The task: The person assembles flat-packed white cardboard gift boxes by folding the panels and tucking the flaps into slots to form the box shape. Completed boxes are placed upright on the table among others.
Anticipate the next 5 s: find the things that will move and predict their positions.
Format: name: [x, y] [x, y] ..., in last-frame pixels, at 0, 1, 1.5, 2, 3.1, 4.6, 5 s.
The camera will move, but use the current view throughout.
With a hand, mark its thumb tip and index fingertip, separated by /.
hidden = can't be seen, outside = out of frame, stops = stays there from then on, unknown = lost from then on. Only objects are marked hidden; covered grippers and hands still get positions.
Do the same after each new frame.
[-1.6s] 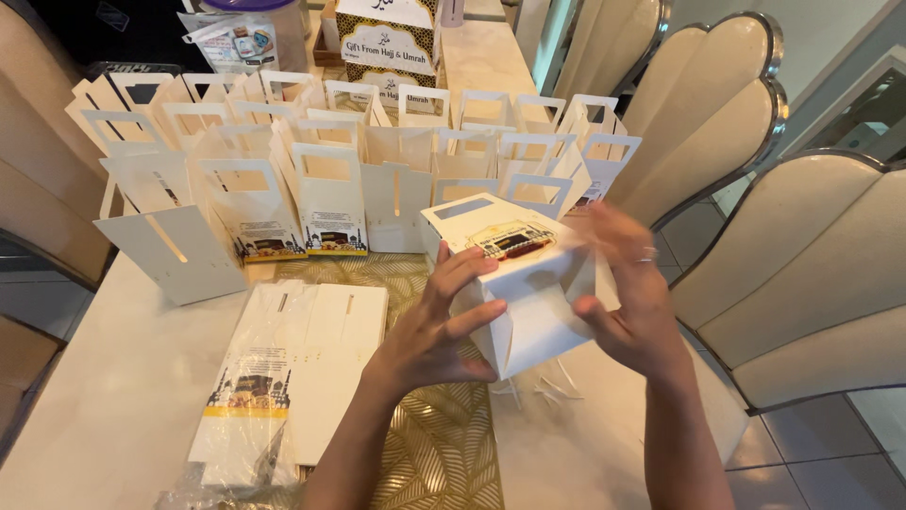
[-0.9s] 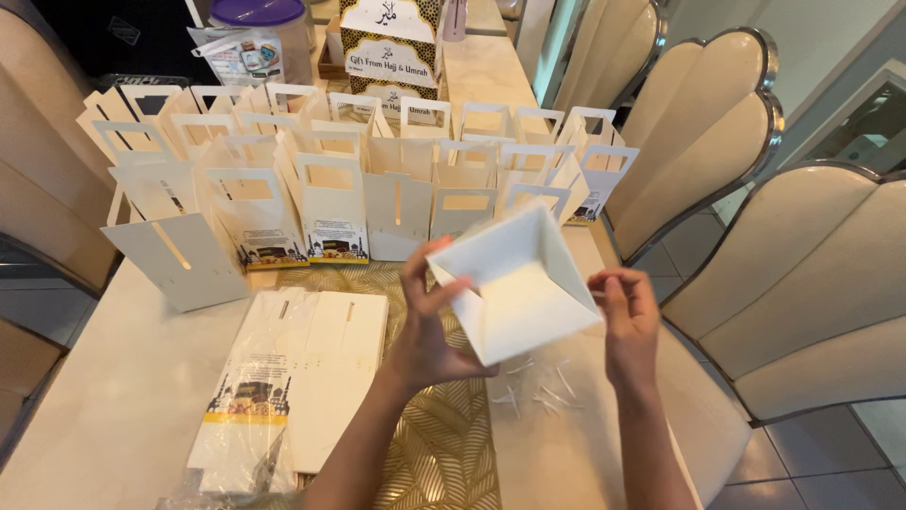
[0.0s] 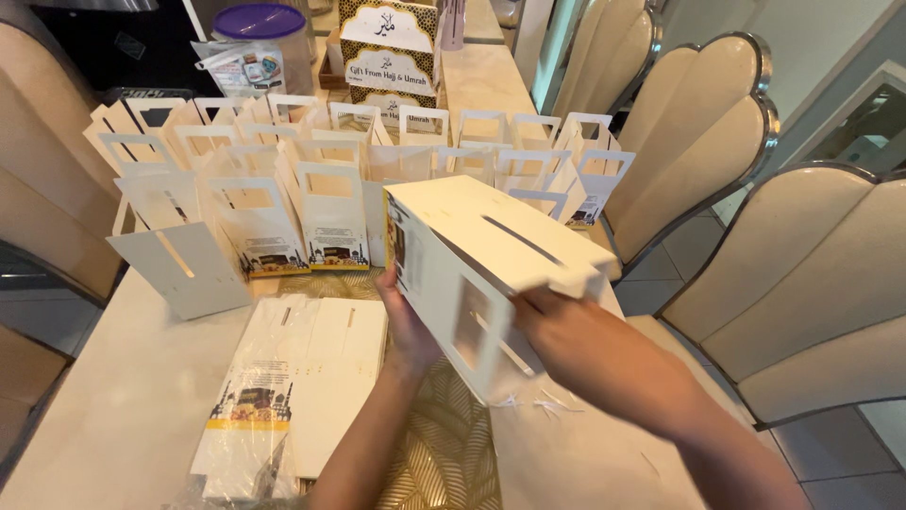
white cardboard gift box with handles: [481, 276] [577, 350] [573, 352] [576, 348] [487, 320] [350, 237] [324, 274]
left hand: [389, 266]/[440, 245] [509, 421]/[514, 329] [507, 416]/[521, 341] [508, 411]/[523, 332] [389, 284]/[433, 229] [299, 301]/[325, 268] [245, 324]/[265, 302]
right hand: [548, 346]/[531, 330] [528, 338]/[520, 322] [522, 334]/[513, 316] [528, 331]/[516, 309] [464, 317]/[444, 299] [428, 327]/[437, 235] [336, 353]/[358, 243]

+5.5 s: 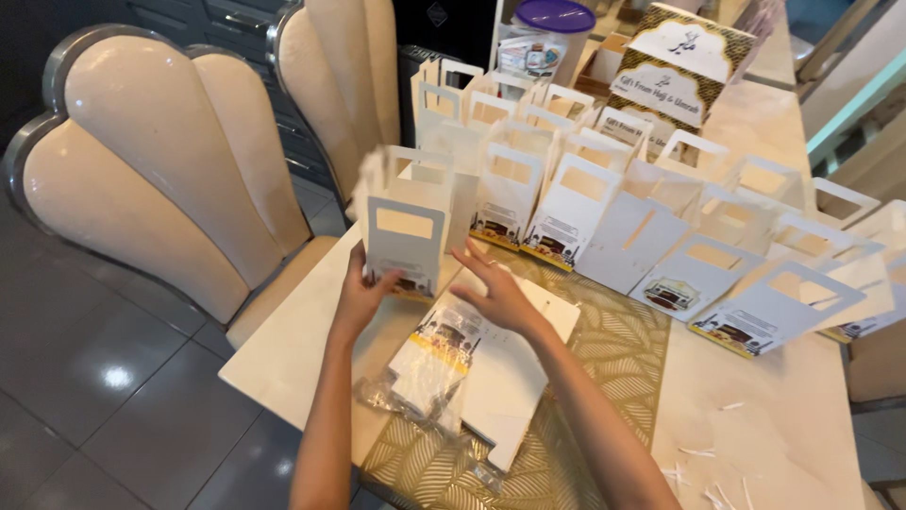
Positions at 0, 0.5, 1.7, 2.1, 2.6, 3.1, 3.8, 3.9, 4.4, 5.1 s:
stack of flat boxes in plastic wrap: [467, 361] [467, 361] [488, 359] [491, 365] [508, 387] [499, 389] [522, 393] [531, 395] [715, 475] outside
white cardboard gift box with handles: hidden [490, 352] [503, 347] [503, 350] [515, 354] [512, 355] [517, 374] [525, 376] [667, 439] [805, 488]
left hand: [395, 272]/[375, 240] [414, 272]/[392, 250] [542, 405]/[525, 372] [548, 410]/[531, 385] [543, 394]/[541, 369] [528, 374]/[511, 333] [460, 322]/[437, 319] [469, 326]/[446, 322] [604, 381]/[586, 372] [701, 408]/[687, 392]
right hand: [452, 293]/[454, 248] [523, 302]/[530, 284] [565, 367]/[568, 363] [582, 327]/[586, 312] [553, 352]/[536, 342] [548, 351]/[532, 340] [567, 379]/[563, 369] [578, 383]/[575, 372] [716, 450]/[723, 439] outside

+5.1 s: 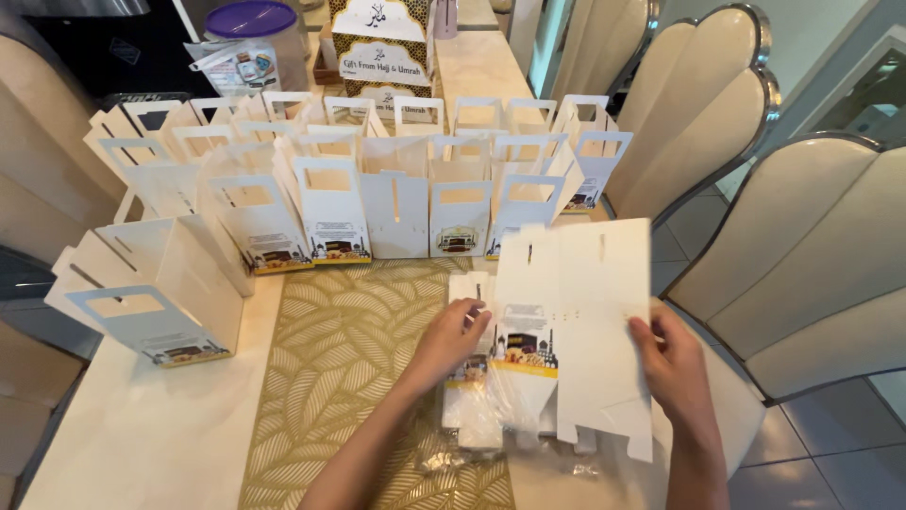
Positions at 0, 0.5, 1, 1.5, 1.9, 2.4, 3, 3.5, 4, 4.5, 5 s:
white cardboard gift box with handles: [573, 329] [544, 296] [513, 304] [521, 302] [442, 246] [362, 208] [514, 225] [518, 256] [530, 256] [521, 241] [516, 229]
flat white printed gift box: hidden hidden hidden [521, 269] [506, 291] [508, 310] stops
left hand: [486, 315]/[478, 307] [469, 275]/[504, 274] [446, 271]/[493, 281] [465, 274]/[502, 283] [411, 267]/[415, 252] [308, 242]/[302, 215] [478, 255]/[502, 241] [512, 269]/[512, 264] [494, 225]/[505, 246] [475, 220]/[501, 260] [474, 228]/[509, 234]
right hand: [639, 319]/[633, 325] [613, 309]/[627, 298] [583, 311]/[587, 300] [589, 316]/[586, 311] [558, 325]/[568, 302] [571, 319]/[588, 295] [562, 263]/[567, 233] [556, 254]/[549, 263] [574, 243]/[567, 265] [571, 241]/[570, 240] [588, 254]/[557, 231]

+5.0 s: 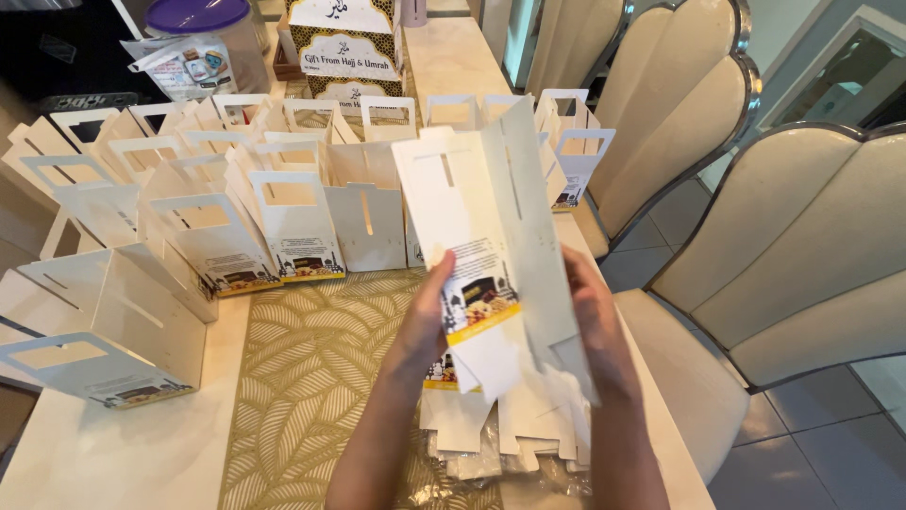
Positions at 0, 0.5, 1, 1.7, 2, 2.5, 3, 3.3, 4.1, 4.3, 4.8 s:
white cardboard gift box with handles: [495, 255] [503, 260] [512, 279] [509, 283] [533, 269] [515, 303] [523, 355] [503, 321] [517, 280] [511, 271] [490, 276]
left hand: [451, 256]/[488, 258] [443, 275]/[461, 251] [462, 309]/[486, 273] [471, 311]/[492, 268] [487, 319]/[495, 256] [475, 310]/[456, 233] [449, 298]/[484, 296] [426, 275]/[455, 261] [479, 364]/[410, 235] [465, 421]/[383, 256] [398, 420]/[386, 284]
right hand: [576, 284]/[540, 256] [590, 289]/[593, 275] [519, 301]/[544, 244] [543, 288]/[541, 265] [544, 293]/[559, 286] [530, 314]/[572, 290] [522, 351]/[543, 332] [518, 346]/[525, 325] [539, 328]/[557, 317] [544, 365]/[562, 339] [633, 310]/[567, 236]

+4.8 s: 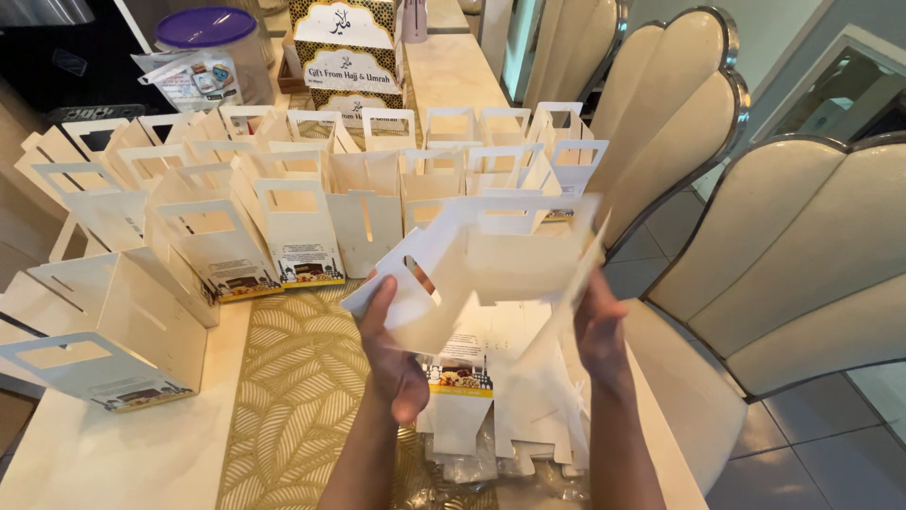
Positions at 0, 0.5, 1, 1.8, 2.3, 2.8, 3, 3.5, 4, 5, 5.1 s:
white cardboard gift box with handles: [488, 276] [480, 343] [515, 270] [461, 328] [465, 322] [442, 272] [493, 255] [561, 339] [554, 329] [509, 327] [507, 329]
left hand: [398, 415]/[388, 284] [408, 400]/[414, 297] [456, 284]/[466, 251] [450, 256]/[493, 250] [425, 247]/[456, 237] [404, 232]/[401, 225] [396, 251]/[329, 231] [519, 447]/[491, 286] [513, 381]/[496, 281] [434, 313]/[457, 248] [413, 357]/[452, 226]
right hand: [626, 310]/[563, 240] [475, 373]/[494, 258] [599, 256]/[593, 235] [504, 302]/[525, 235] [533, 301]/[514, 237] [539, 292]/[537, 270] [581, 306]/[573, 293] [636, 307]/[624, 311] [613, 303]/[662, 233] [535, 353]/[604, 233] [537, 338]/[608, 226]

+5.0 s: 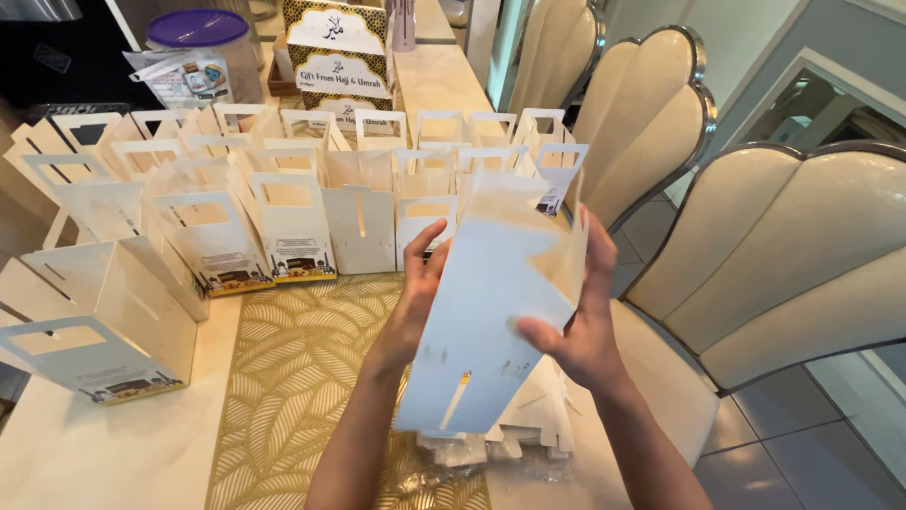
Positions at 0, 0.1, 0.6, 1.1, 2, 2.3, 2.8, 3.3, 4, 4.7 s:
white cardboard gift box with handles: [495, 305] [494, 304] [485, 301] [487, 307] [476, 329] [484, 345] [491, 347] [506, 286] [511, 267] [508, 267]
left hand: [426, 288]/[446, 237] [407, 326]/[442, 212] [440, 337]/[430, 223] [428, 320]/[446, 225] [405, 326]/[446, 274] [419, 376]/[453, 258] [422, 392]/[462, 262] [471, 366]/[425, 235] [498, 345]/[423, 236] [487, 351]/[406, 234]
right hand: [520, 325]/[582, 216] [522, 312]/[585, 209] [504, 334]/[541, 256] [529, 343]/[521, 333] [553, 338]/[558, 330] [538, 424]/[502, 355] [538, 423]/[481, 333] [553, 371]/[552, 317] [532, 302]/[538, 302] [547, 307]/[555, 315]

